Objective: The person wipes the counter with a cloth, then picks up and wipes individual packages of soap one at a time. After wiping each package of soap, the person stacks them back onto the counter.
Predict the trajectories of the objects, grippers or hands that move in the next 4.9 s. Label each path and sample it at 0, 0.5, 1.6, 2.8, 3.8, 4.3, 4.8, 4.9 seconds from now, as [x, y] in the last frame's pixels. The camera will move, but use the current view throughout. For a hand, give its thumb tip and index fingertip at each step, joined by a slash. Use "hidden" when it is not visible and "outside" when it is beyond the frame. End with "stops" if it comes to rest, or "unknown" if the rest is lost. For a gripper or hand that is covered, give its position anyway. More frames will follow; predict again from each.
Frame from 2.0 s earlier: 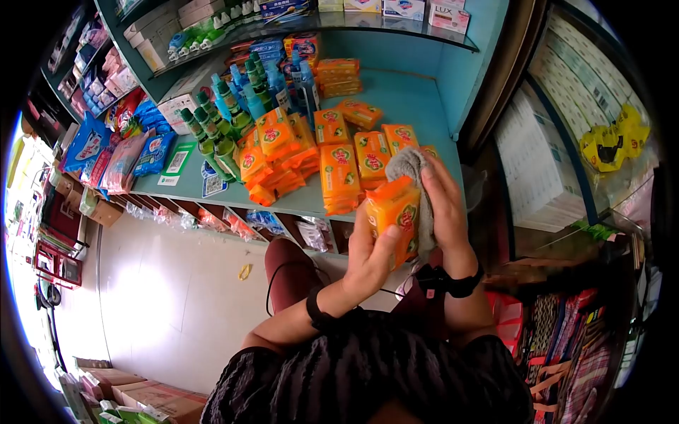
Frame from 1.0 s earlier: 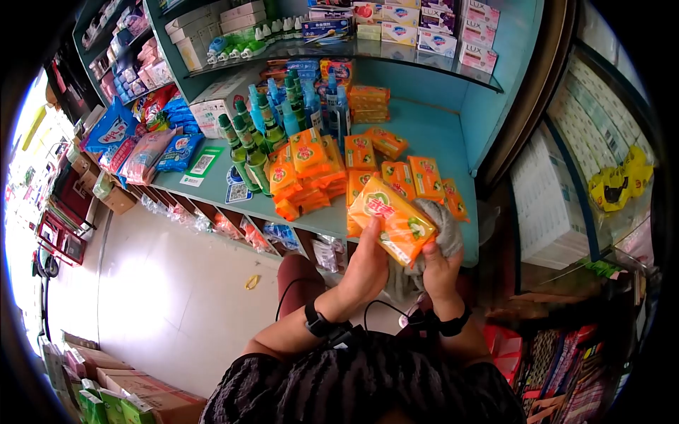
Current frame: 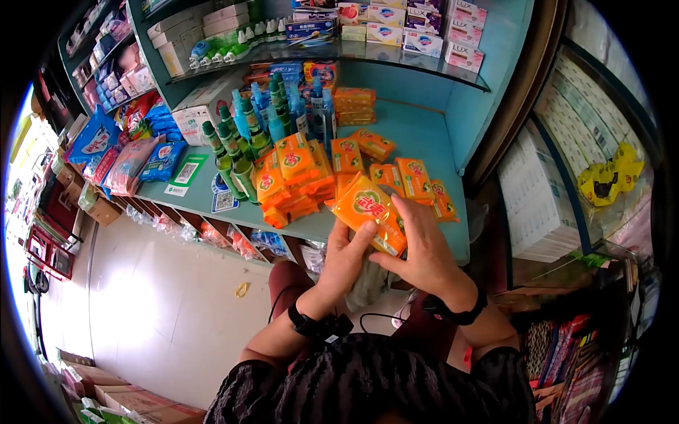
grey cloth: [369, 281] [367, 208] [371, 209] [432, 221] [394, 261] [385, 264] [389, 247] [388, 244]
orange soap package: [371, 214] [393, 128] [373, 137] stops
orange soap package: [442, 201] [442, 201] [442, 201] [452, 221] [426, 265] stops
left hand: [369, 222]/[368, 203] [362, 207]/[348, 188] [361, 214]/[350, 196] [444, 266]/[448, 231] [412, 235]/[413, 208] [385, 220]/[394, 207] [408, 243]/[405, 224] [405, 248]/[397, 222]
right hand: [377, 256]/[393, 197] [400, 128]/[405, 118] [444, 174]/[449, 167] [450, 243]/[452, 210] [433, 280]/[436, 236] [429, 284]/[429, 244] [431, 274]/[428, 243] [431, 273]/[428, 243]

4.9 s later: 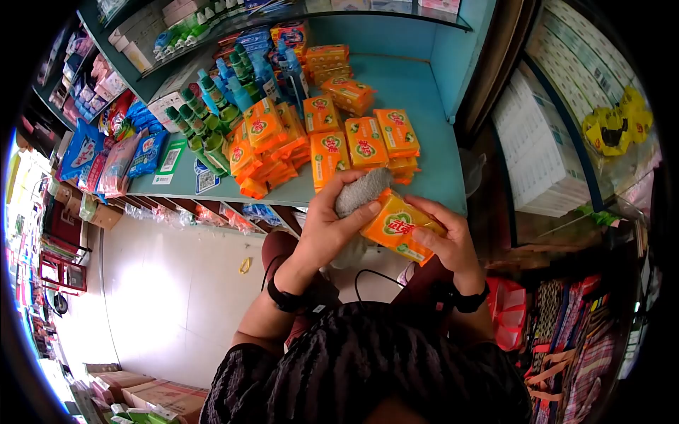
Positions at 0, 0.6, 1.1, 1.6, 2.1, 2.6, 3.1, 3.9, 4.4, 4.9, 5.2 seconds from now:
grey cloth: [359, 204] [377, 241] [393, 196] [378, 223] [376, 223] [349, 203] [334, 234] [318, 204] [328, 169] stops
orange soap package: [403, 227] [390, 206] [430, 180] [419, 184] [424, 182] [405, 201] [371, 219] [365, 157] [350, 69] [346, 80] [348, 79]
left hand: [377, 206]/[368, 177] [349, 181]/[388, 173] [401, 205]/[385, 164] [395, 198]/[383, 169] [359, 178]/[366, 158] [367, 187]/[359, 159] [341, 191]/[351, 166] [325, 180]/[309, 151] [337, 176]/[313, 148] [336, 178]/[313, 151] [335, 181]/[312, 153]
right hand: [413, 233]/[408, 198] [412, 206]/[416, 179] [449, 196]/[425, 152] [439, 200]/[415, 157] [460, 168]/[449, 140] [408, 223]/[450, 161] [372, 253]/[348, 252] [397, 154]/[388, 141] [365, 62]/[364, 62] [360, 78]/[363, 69] [371, 93]/[378, 79]

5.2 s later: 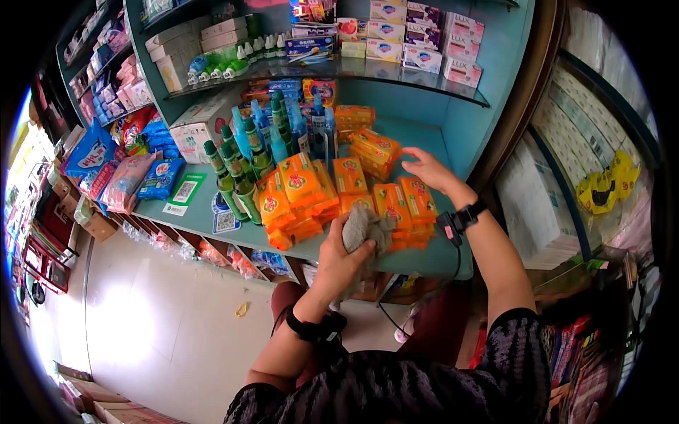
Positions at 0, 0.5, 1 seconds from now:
orange soap package: [418, 199] [422, 204] [446, 208]
right hand: [401, 163]/[406, 149] [416, 205]/[429, 184] [435, 218]/[460, 194]

